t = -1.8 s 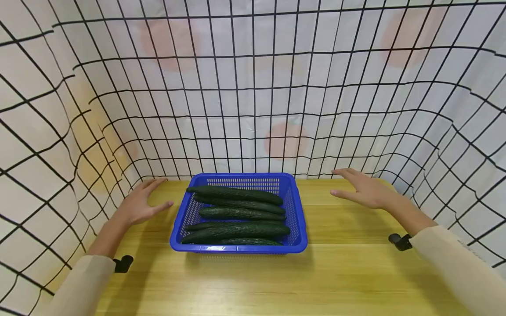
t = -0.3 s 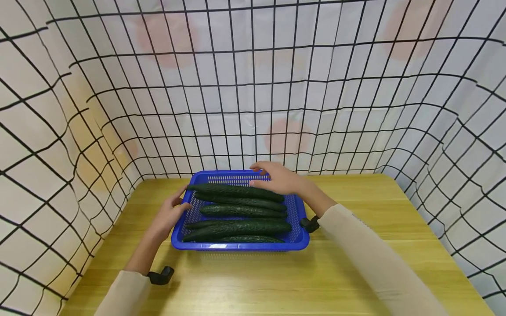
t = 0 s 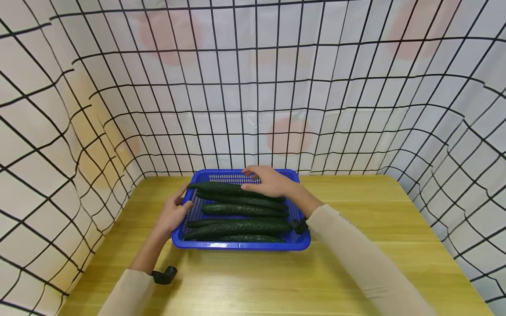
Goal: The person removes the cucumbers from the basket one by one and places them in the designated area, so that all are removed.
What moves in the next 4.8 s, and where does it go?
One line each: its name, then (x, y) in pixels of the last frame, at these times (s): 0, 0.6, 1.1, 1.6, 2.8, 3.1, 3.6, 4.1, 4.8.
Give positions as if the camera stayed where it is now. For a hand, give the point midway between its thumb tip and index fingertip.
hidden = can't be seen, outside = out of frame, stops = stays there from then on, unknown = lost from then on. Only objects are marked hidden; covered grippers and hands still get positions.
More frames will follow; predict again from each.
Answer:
long dark green cucumber: (237, 190) (237, 190) (237, 191) (237, 194) (237, 174) (248, 170) (284, 171) (320, 176) (348, 182)
right hand: (245, 179) (245, 188) (246, 192) (243, 193) (249, 173) (259, 169) (296, 171) (330, 175) (354, 181)

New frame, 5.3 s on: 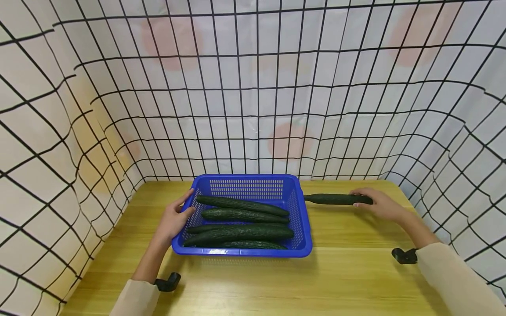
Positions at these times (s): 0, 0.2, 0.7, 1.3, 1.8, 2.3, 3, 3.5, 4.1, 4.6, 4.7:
long dark green cucumber: (351, 199) (352, 203) (352, 205) (355, 215) stops
right hand: (355, 198) (353, 202) (350, 203) (349, 197) (338, 187) (306, 176) (261, 176) (248, 187) (247, 199) (246, 204) (246, 204)

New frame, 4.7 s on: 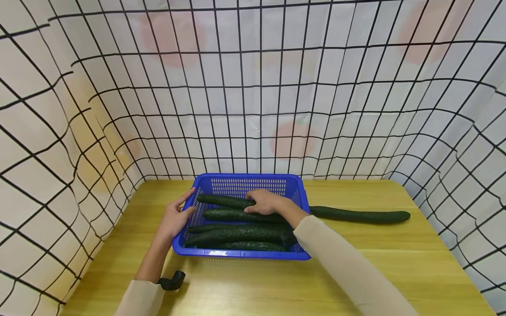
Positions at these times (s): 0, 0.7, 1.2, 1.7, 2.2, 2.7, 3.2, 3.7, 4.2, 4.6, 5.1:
long dark green cucumber: (244, 204) (244, 195) (244, 191) (244, 182) (267, 182) (300, 182) (333, 187) (363, 197) (375, 214) (371, 221) (371, 222)
right hand: (248, 205) (246, 195) (245, 190) (250, 182) (273, 181) (306, 181) (337, 186) (365, 196) (376, 212) (370, 220) (367, 221)

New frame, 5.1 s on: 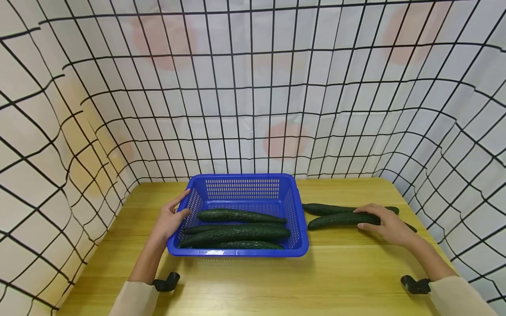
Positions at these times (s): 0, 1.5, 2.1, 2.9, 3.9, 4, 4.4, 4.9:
right hand: (358, 218) (338, 198) (307, 199) (255, 210) (248, 231) (249, 232) (248, 228) (248, 225)

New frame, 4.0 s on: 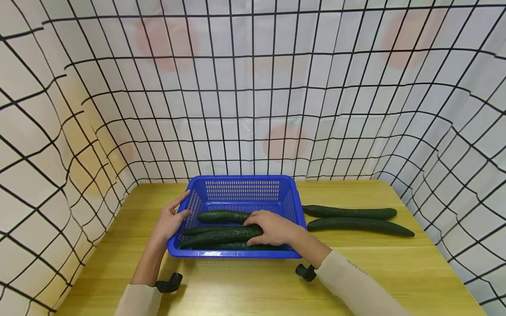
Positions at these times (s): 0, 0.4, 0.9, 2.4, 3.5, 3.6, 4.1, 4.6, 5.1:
long dark green cucumber: (235, 234) (235, 233) (235, 229) (294, 205) (362, 213) (367, 216) (368, 228) (364, 232) (362, 233)
right hand: (249, 233) (248, 229) (248, 226) (303, 206) (365, 213) (369, 215) (370, 227) (365, 231) (364, 233)

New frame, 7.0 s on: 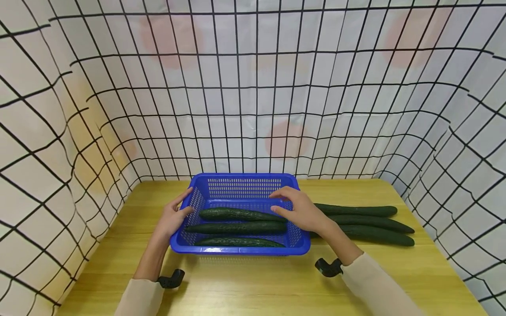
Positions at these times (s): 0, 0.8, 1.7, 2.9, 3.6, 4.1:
long dark green cucumber: (236, 228) (236, 228) (236, 228) (236, 230) (241, 221) (257, 212)
right hand: (274, 203) (253, 215) (254, 228) (246, 228) (246, 222) (261, 211)

